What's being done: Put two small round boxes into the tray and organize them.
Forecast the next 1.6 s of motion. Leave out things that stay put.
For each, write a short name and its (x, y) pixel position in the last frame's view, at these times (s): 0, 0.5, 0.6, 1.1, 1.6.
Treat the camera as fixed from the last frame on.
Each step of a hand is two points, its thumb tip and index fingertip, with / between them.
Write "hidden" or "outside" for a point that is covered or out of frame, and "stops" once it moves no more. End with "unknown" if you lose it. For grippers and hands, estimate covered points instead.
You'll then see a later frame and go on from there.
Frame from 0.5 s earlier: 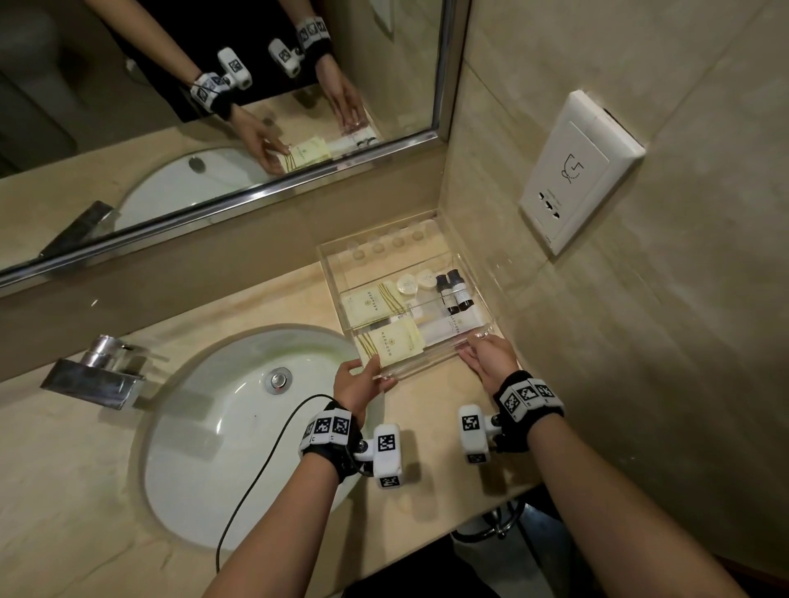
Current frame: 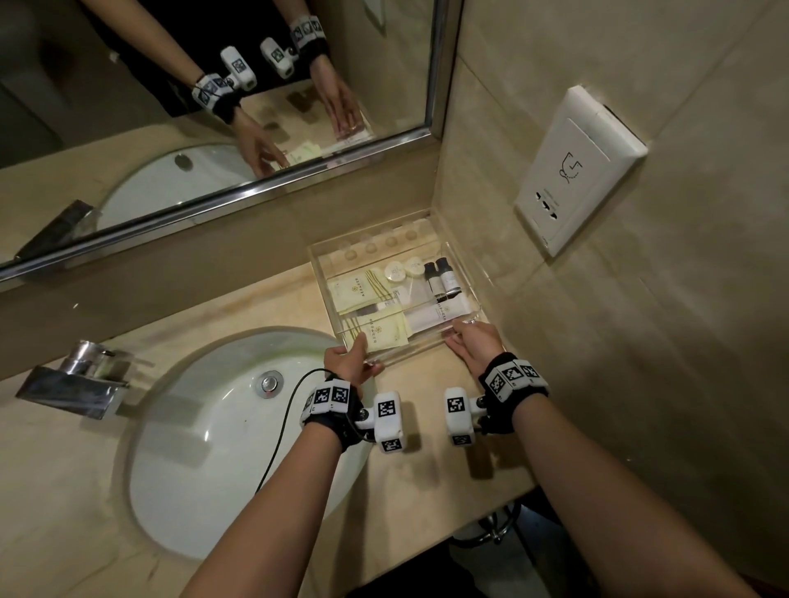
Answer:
clear acrylic toiletry tray: (399, 303) (397, 300) (397, 299) (394, 294) (385, 272)
left hand: (367, 335)/(356, 350) (391, 333)/(343, 346) (389, 332)/(341, 349) (379, 352)/(387, 359) (377, 337)/(382, 334)
right hand: (451, 326)/(456, 323) (446, 325)/(448, 323) (444, 324)/(448, 321) (446, 323)/(447, 322) (443, 307)/(444, 301)

